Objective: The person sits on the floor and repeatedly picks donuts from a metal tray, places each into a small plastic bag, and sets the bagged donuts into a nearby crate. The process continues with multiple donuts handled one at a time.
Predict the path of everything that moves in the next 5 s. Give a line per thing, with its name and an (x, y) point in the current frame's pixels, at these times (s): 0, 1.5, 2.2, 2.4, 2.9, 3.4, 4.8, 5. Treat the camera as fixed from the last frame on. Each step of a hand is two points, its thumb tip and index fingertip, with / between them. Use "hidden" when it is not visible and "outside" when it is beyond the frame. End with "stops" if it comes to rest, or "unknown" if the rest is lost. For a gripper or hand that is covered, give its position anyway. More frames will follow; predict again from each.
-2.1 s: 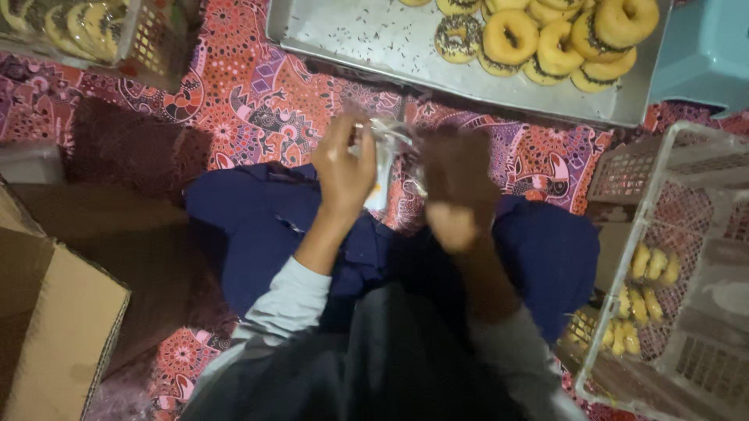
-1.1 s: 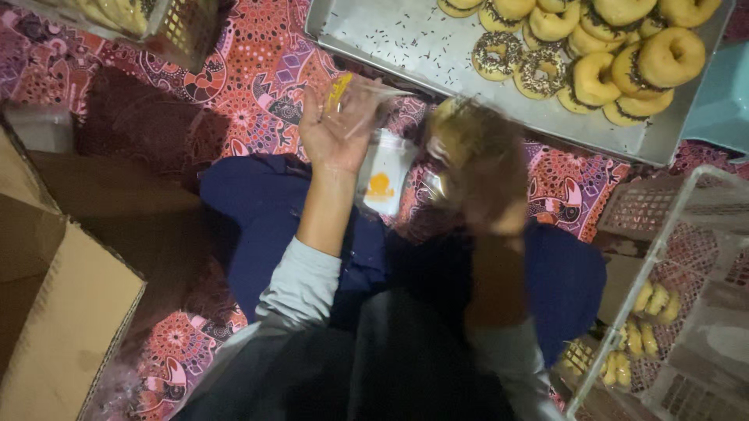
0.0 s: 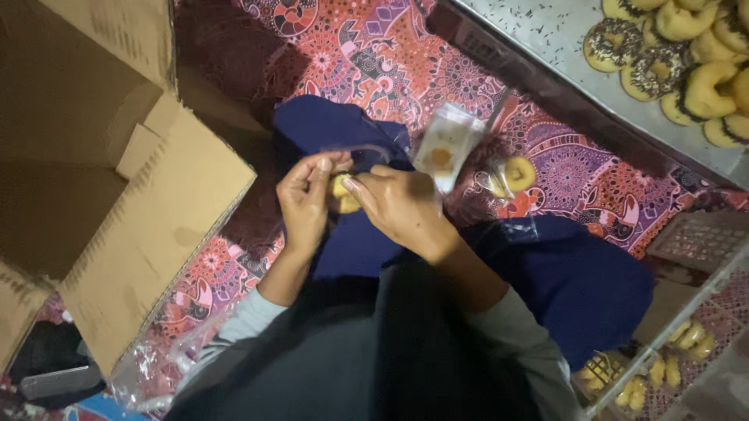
yellow donut in clear wrapper: (516, 174) (516, 174) (520, 184) (537, 182) outside hidden hidden hidden
yellow donut with chocolate sprinkles: (345, 193) (397, 151) (521, 180) (541, 176) outside hidden hidden hidden
yellow donut with chocolate sprinkles: (611, 46) hidden hidden hidden hidden hidden (608, 39) (538, 93)
clear plastic bag with yellow logo: (349, 181) (391, 154) (515, 182) (531, 177) outside hidden hidden hidden
clear plastic bag with yellow logo: hidden hidden (519, 137) (519, 137) (468, 133) (491, 120) (470, 57) (456, 41)
left hand: (326, 163)/(338, 157) (373, 168)/(370, 173) (518, 170)/(504, 166) (528, 168)/(521, 168) (451, 109)/(451, 106) (470, 138)/(478, 124) (412, 30)/(445, 37) (400, 24)/(435, 19)
right hand: (353, 183)/(354, 180) (410, 164)/(413, 155) (517, 179)/(529, 172) (529, 188)/(531, 177) (747, 306)/outside (587, 169)/(610, 144) (593, 67)/(629, 56) (531, 112)/(555, 78)

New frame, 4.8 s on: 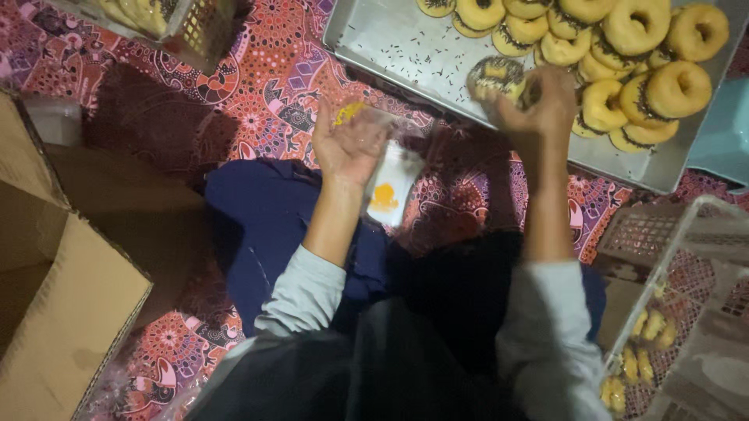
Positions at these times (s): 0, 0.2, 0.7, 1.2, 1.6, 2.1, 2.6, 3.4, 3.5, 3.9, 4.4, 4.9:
yellow donut with chocolate sprinkles: (496, 81) (434, 153) (383, 133) (272, 255) (266, 270) (268, 246) (257, 204) hidden hidden hidden (454, 190) (454, 190)
yellow donut with chocolate sprinkles: (679, 89) (679, 89) (679, 89) (679, 89) (679, 89) (679, 89) (679, 89) (679, 89) (679, 89) (679, 89) (679, 89) (630, 71)
clear plastic bag with yellow logo: (369, 124) (353, 111) (381, 135) (267, 248) (255, 269) (267, 240) (258, 206) hidden hidden hidden (453, 190) (453, 190)
clear plastic bag with yellow logo: (393, 184) (393, 184) (393, 184) (393, 184) (393, 184) (393, 184) (393, 184) (398, 173) (397, 171) (410, 143) (463, 113) (419, 89)
left hand: (317, 99)/(352, 98) (304, 95)/(339, 84) (396, 176)/(352, 124) (258, 232)/(265, 226) (266, 239)/(271, 227) (238, 240)/(237, 224) (238, 232)/(244, 236) (391, 164)/(395, 153) (395, 166)/(401, 154) (389, 127)/(382, 100) (437, 102)/(429, 95) (376, 65)/(408, 65)
right hand: (495, 102)/(524, 88) (438, 165)/(454, 128) (394, 154)/(411, 124) (306, 228)/(299, 220) (270, 245)/(252, 231) (293, 241)/(286, 218) (303, 202)/(312, 210) (449, 167)/(465, 156) (434, 160)/(442, 151) (422, 156)/(435, 136) (491, 136)/(504, 138) (638, 80)/(654, 45)

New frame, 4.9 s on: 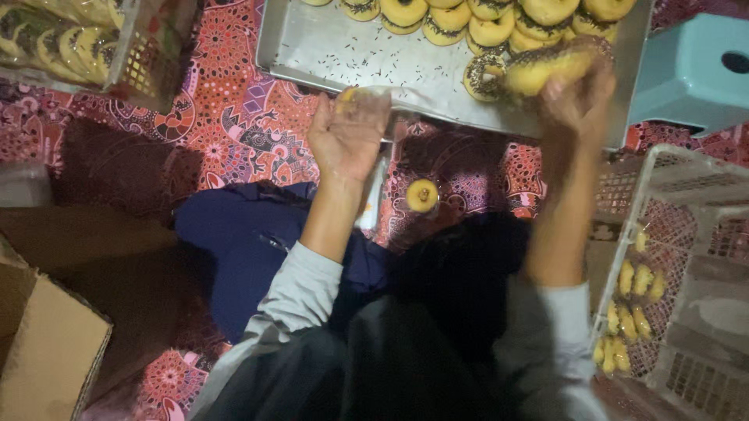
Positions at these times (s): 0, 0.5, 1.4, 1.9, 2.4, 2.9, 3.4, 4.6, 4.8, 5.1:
yellow donut with chocolate sprinkles: (552, 68) (359, 129) (248, 293) (260, 294) (252, 286) (267, 274) (282, 225) hidden hidden (425, 193)
clear plastic bag with yellow logo: (363, 111) (348, 118) (236, 289) (244, 288) (238, 280) (255, 269) (282, 228) hidden hidden (424, 193)
clear plastic bag with yellow logo: hidden hidden (359, 190) (359, 190) (359, 190) (359, 190) (359, 190) (387, 161) (376, 137) (361, 151)
left hand: (318, 95)/(347, 91) (315, 101)/(357, 81) (223, 264)/(225, 265) (249, 265)/(258, 258) (204, 281)/(182, 270) (225, 266)/(243, 261) (266, 247)/(264, 251) (356, 156)/(353, 138) (376, 181)/(352, 148) (342, 122)/(332, 113)
right hand: (556, 77)/(570, 40) (374, 150)/(389, 110) (265, 271)/(264, 260) (256, 256)/(238, 238) (267, 283)/(260, 255) (266, 239)/(263, 237) (322, 228)/(320, 225) (387, 175)/(395, 157) (383, 178)/(390, 154) (495, 111)/(527, 102)

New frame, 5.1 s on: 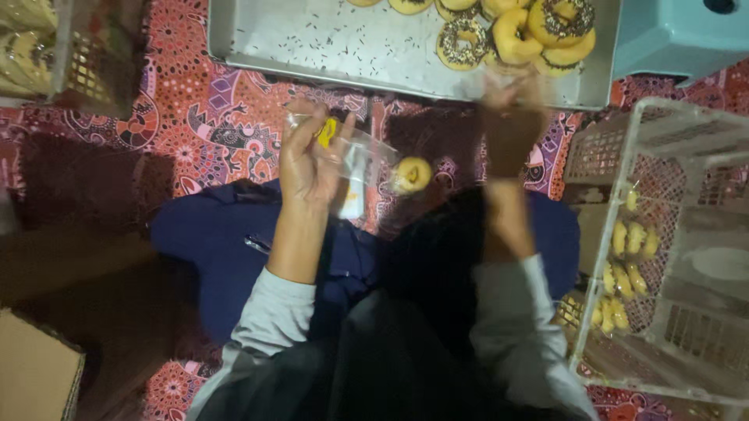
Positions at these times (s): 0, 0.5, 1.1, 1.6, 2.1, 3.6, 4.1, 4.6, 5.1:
yellow donut with chocolate sprinkles: (562, 16) (420, 144) (313, 135) (304, 143) (303, 141) (238, 301) (228, 295) (261, 307) (270, 219)
clear plastic bag with yellow logo: (342, 140) (338, 119) (311, 123) (306, 132) (305, 136) (252, 279) (247, 263) (272, 288) (275, 217)
left hand: (317, 113)/(305, 104) (282, 99)/(302, 90) (273, 127)/(301, 90) (250, 123)/(275, 92) (253, 149)/(285, 111) (221, 267)/(223, 254) (200, 290)/(164, 285) (231, 274)/(240, 271) (258, 248)/(256, 253)
right hand: (477, 85)/(509, 71) (425, 142)/(433, 100) (315, 162)/(329, 110) (311, 171)/(323, 123) (308, 170)/(311, 125) (215, 275)/(198, 265) (259, 268)/(248, 252) (273, 256)/(273, 261) (302, 215)/(304, 209)

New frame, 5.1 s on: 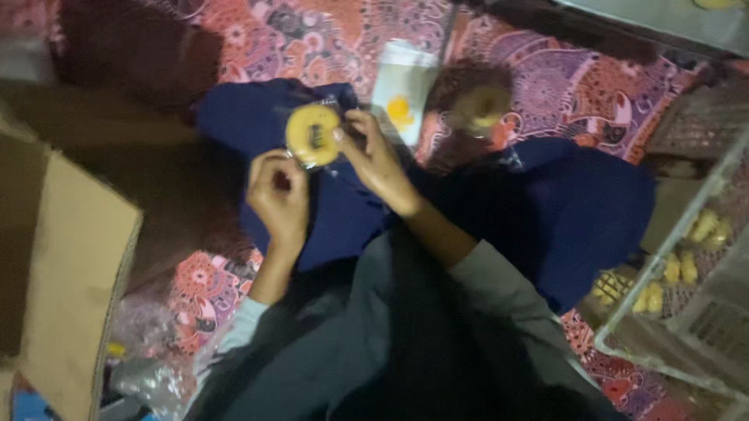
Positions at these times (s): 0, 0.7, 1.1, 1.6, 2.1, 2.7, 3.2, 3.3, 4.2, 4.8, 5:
yellow donut with chocolate sprinkles: hidden (512, 99) outside hidden hidden hidden hidden hidden hidden hidden hidden
yellow donut with chocolate sprinkles: (485, 106) (516, 94) outside hidden hidden hidden hidden hidden hidden hidden hidden
yellow donut with chocolate sprinkles: (315, 133) (519, 89) outside outside outside hidden hidden hidden hidden hidden hidden
clear plastic bag with yellow logo: hidden (512, 99) outside hidden hidden hidden hidden hidden hidden hidden hidden
clear plastic bag with yellow logo: (481, 108) (509, 95) outside hidden hidden hidden hidden hidden hidden hidden hidden
clear plastic bag with yellow logo: (315, 136) (517, 89) outside outside outside hidden hidden hidden hidden hidden hidden
clear plastic bag with yellow logo: (404, 91) (404, 91) (410, 101) (393, 96) (416, 99) (417, 98) (443, 94) (461, 108) (557, 109) (577, 82) (589, 57)
left hand: (299, 163)/(297, 169) (504, 96)/(503, 85) (442, 81)/(447, 69) (412, 83)/(413, 75) (450, 77)/(454, 72) (454, 82)/(458, 74) (479, 80)/(482, 71) (502, 91)/(503, 84) (613, 106)/(619, 101) (628, 74)/(651, 52) (654, 111)/(665, 63)
right hand: (346, 137)/(348, 132) (522, 106)/(515, 94) outside outside outside outside outside outside outside (677, 104)/(709, 65) (618, 121)/(652, 82)

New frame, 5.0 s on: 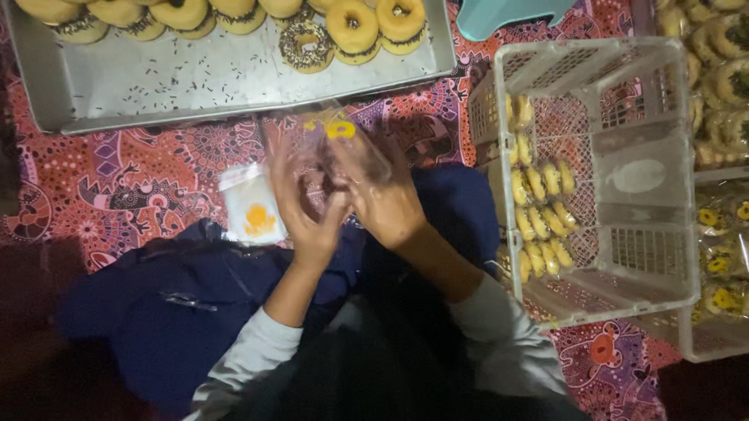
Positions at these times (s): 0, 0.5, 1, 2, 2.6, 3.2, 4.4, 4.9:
yellow donut with chocolate sprinkles: (352, 26) (352, 26) (339, 13) (201, 169) (165, 268) (167, 362) (209, 331) (179, 301)
clear plastic bag with yellow logo: (328, 138) (312, 154) (276, 133) (202, 169) (166, 265) (163, 355) (205, 320) (175, 304)
left hand: (334, 187)/(307, 160) (278, 153)/(271, 144) (244, 143)/(247, 127) (261, 213)/(202, 204) (187, 277)/(178, 271) (146, 339)/(146, 326) (171, 320)/(177, 320) (144, 329)/(147, 333)
right hand: (346, 188)/(341, 156) (521, 116)/(521, 114) (324, 33)/outside (231, 187)/(220, 145) (212, 255)/(198, 241) (138, 352)/(112, 350) (218, 294)/(212, 286) (219, 283)/(216, 284)

